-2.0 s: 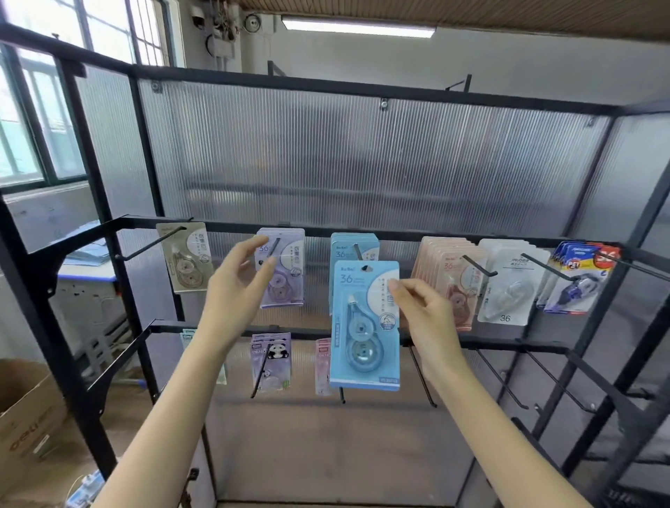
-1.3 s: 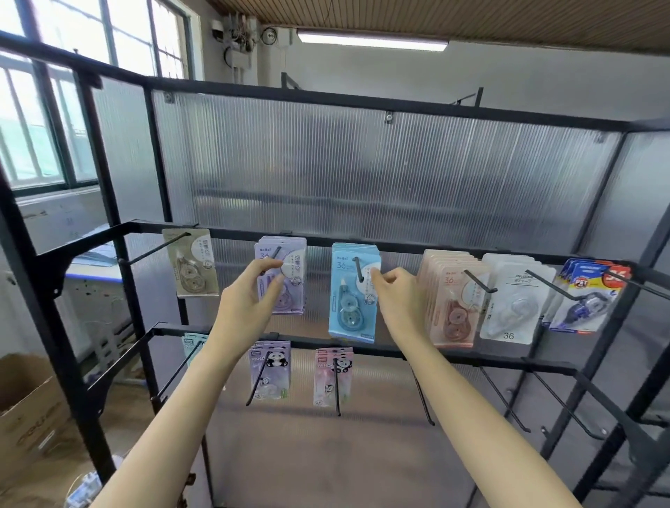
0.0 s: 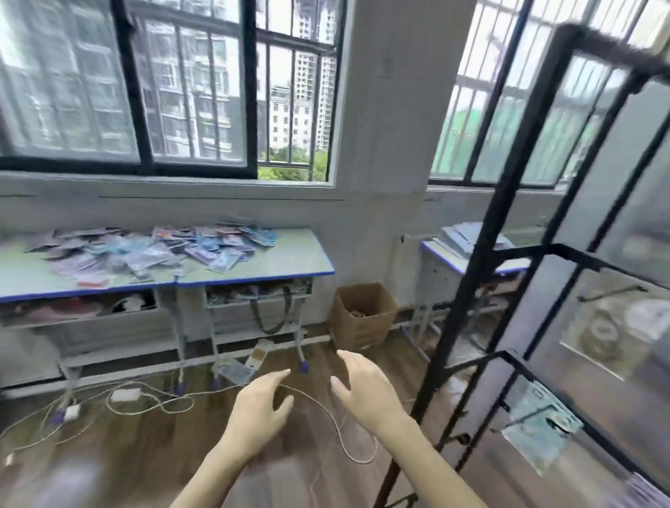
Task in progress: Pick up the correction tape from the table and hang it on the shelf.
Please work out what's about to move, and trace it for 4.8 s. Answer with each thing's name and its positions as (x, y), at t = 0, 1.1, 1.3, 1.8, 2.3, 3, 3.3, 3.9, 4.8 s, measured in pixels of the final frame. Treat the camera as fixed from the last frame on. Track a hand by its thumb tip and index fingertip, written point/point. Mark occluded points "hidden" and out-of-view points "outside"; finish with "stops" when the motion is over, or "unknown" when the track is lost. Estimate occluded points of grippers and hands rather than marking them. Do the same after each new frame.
blue and red 36 correction tape pack: hidden (181, 234) (181, 234) (181, 234) (174, 233) (178, 231) (157, 207) (114, 216) (104, 212)
pink panda correction tape pack: hidden (169, 231) (169, 231) (169, 231) (169, 231) (169, 231) (169, 233) (169, 235) (124, 214)
left hand: (291, 401)/(288, 375) (192, 269)/(184, 262) (186, 259)/(179, 253) (166, 240)/(161, 236) (150, 233)/(148, 231) (149, 223)/(146, 223) (155, 201)/(150, 211) (116, 217)/(112, 213) (119, 209)/(115, 211)
right hand: (331, 372)/(337, 343) (219, 252)/(218, 246) (210, 242)/(209, 238) (186, 232)/(189, 232) (178, 230)/(179, 230) (172, 223)/(175, 221) (159, 198)/(164, 199) (165, 229)/(185, 232) (129, 207)/(131, 211)

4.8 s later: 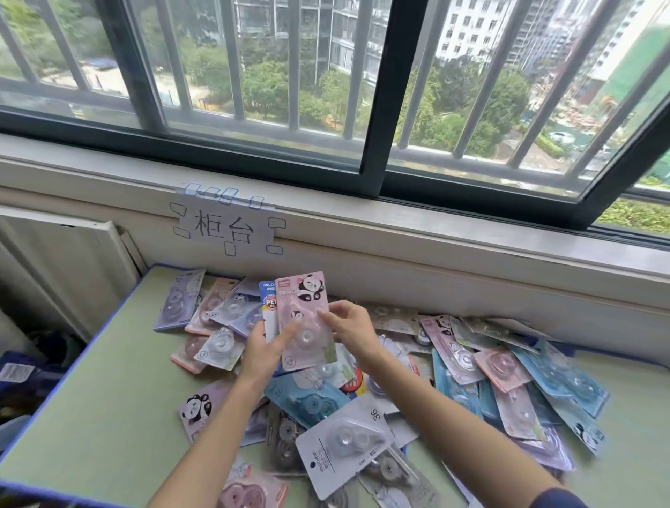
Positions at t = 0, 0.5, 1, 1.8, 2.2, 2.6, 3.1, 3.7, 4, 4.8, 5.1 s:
blue and red 36 correction tape pack: (270, 319) (217, 328) (253, 327) (546, 452) outside hidden hidden hidden hidden hidden hidden
pink panda correction tape pack: (305, 320) (252, 335) (284, 338) outside outside hidden hidden hidden hidden hidden hidden
mint green panda correction tape pack: (337, 369) (316, 351) (362, 334) outside outside hidden hidden hidden hidden hidden hidden
left hand: (299, 322)/(291, 318) (259, 339)/(238, 324) (285, 345)/(272, 332) outside/(575, 476) outside unknown
right hand: (319, 311)/(319, 312) (323, 359)/(340, 360) (362, 343)/(372, 347) outside outside unknown

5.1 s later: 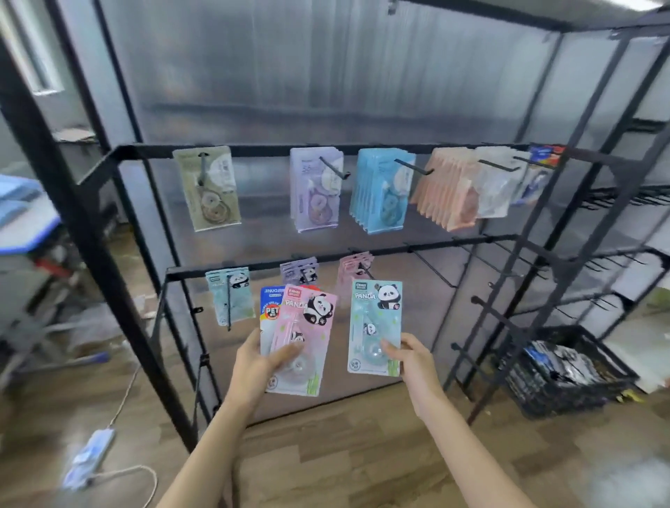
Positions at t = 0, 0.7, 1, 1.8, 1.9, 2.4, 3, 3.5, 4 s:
blue and red 36 correction tape pack: (271, 323) (130, 420) (100, 414) (99, 383) (103, 380) (195, 346) (316, 323) (359, 302) (373, 296)
pink panda correction tape pack: (301, 340) (173, 403) (155, 400) (173, 389) (176, 385) (248, 354) (397, 339) (388, 334) (363, 293)
mint green panda correction tape pack: (375, 327) (247, 366) (244, 368) (238, 306) (237, 299) stops
left hand: (304, 348)/(289, 336) (182, 419)/(162, 405) (159, 412)/(139, 398) (165, 400)/(150, 380) (168, 395)/(155, 374) (246, 365)/(233, 348) (307, 324)/(305, 322) (333, 308)/(332, 308) (342, 307)/(337, 305)
right hand: (380, 343)/(381, 343) (260, 378)/(263, 369) (255, 378)/(258, 371) (252, 316)/(258, 312) (256, 312)/(264, 309) (279, 313)/(274, 319) (418, 308)/(417, 311) (405, 305)/(407, 307) (377, 271)/(380, 275)

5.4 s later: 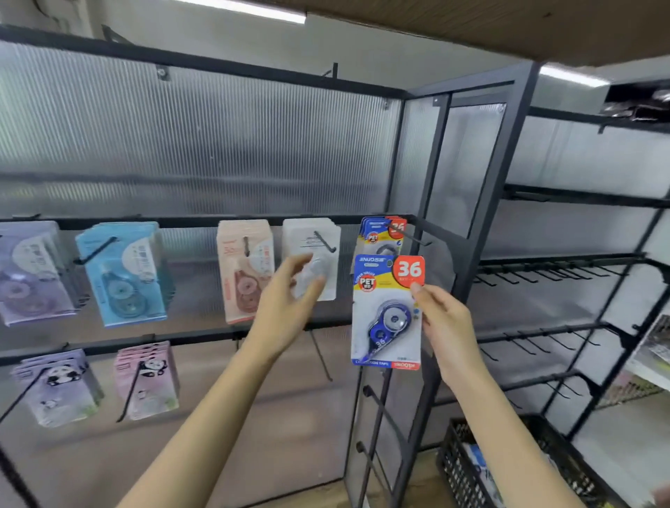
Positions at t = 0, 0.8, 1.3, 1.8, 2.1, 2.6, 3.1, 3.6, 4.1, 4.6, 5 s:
blue and red 36 correction tape pack: (387, 311) (428, 281) (388, 256) (373, 258) hidden hidden hidden hidden hidden hidden hidden
left hand: (321, 277)/(316, 257) (340, 260)/(337, 247) (334, 268)/(324, 241) (79, 474)/(69, 436) outside unknown
right hand: (411, 287)/(404, 293) (434, 258)/(429, 270) (401, 255)/(403, 260) (151, 422)/(151, 393) outside unknown

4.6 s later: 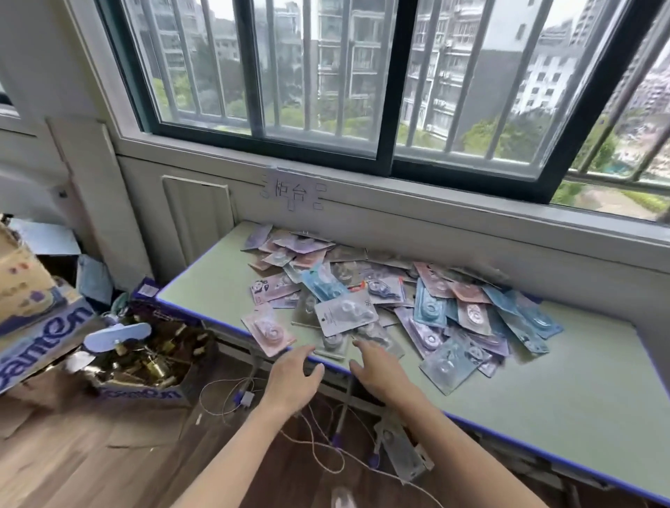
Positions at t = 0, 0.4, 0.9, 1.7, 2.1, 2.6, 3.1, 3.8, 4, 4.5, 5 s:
white 36 correction tape pack: (347, 312) (341, 318) (349, 286) (272, 241) (265, 249) (295, 244) (297, 233) (294, 230) (297, 227) (306, 227) (319, 233)
purple correction tape pack: (301, 244) (301, 244) (301, 244) (301, 244) (306, 247) (328, 232) (314, 233) (310, 231) (312, 229) (321, 229) (334, 237)
olive beige correction tape pack: (347, 255) (347, 255) (347, 255) (347, 255) (347, 255) (347, 255) (347, 255) (351, 258) (350, 251) (365, 244) (396, 236)
left hand: (321, 366)/(314, 345) (324, 290)/(320, 278) (314, 261)/(313, 254) (269, 228)/(268, 227) (261, 233)/(260, 234) (294, 228)/(293, 229) (311, 231)/(306, 230) (307, 229)/(303, 227) (311, 223)/(304, 227) (318, 226)/(314, 226) (331, 235)/(328, 230)
right hand: (351, 359)/(355, 342) (350, 304)/(350, 294) (351, 282)/(361, 272) (315, 238)/(317, 245) (307, 245)/(334, 253) (330, 237)/(332, 233) (332, 231)/(340, 238) (364, 258)/(367, 261) (367, 255)/(366, 249) (381, 248)/(382, 247) (396, 255)/(402, 247)

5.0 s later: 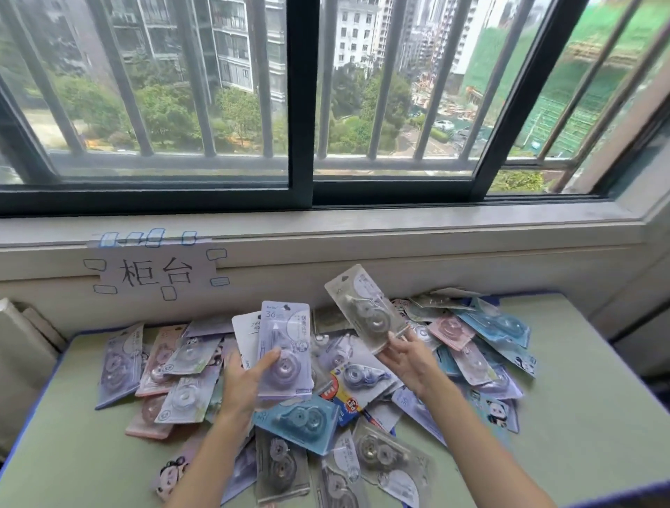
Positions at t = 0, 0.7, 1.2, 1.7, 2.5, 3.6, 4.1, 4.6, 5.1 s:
white 36 correction tape pack: (248, 341) (482, 411) outside outside hidden hidden hidden hidden hidden
purple correction tape pack: (285, 350) (536, 454) outside outside hidden hidden hidden hidden hidden
olive beige correction tape pack: (366, 307) outside outside hidden hidden hidden hidden hidden hidden
left hand: (280, 353)/(269, 340) (525, 451)/(502, 422) outside outside unknown
right hand: (384, 341)/(384, 324) outside outside unknown

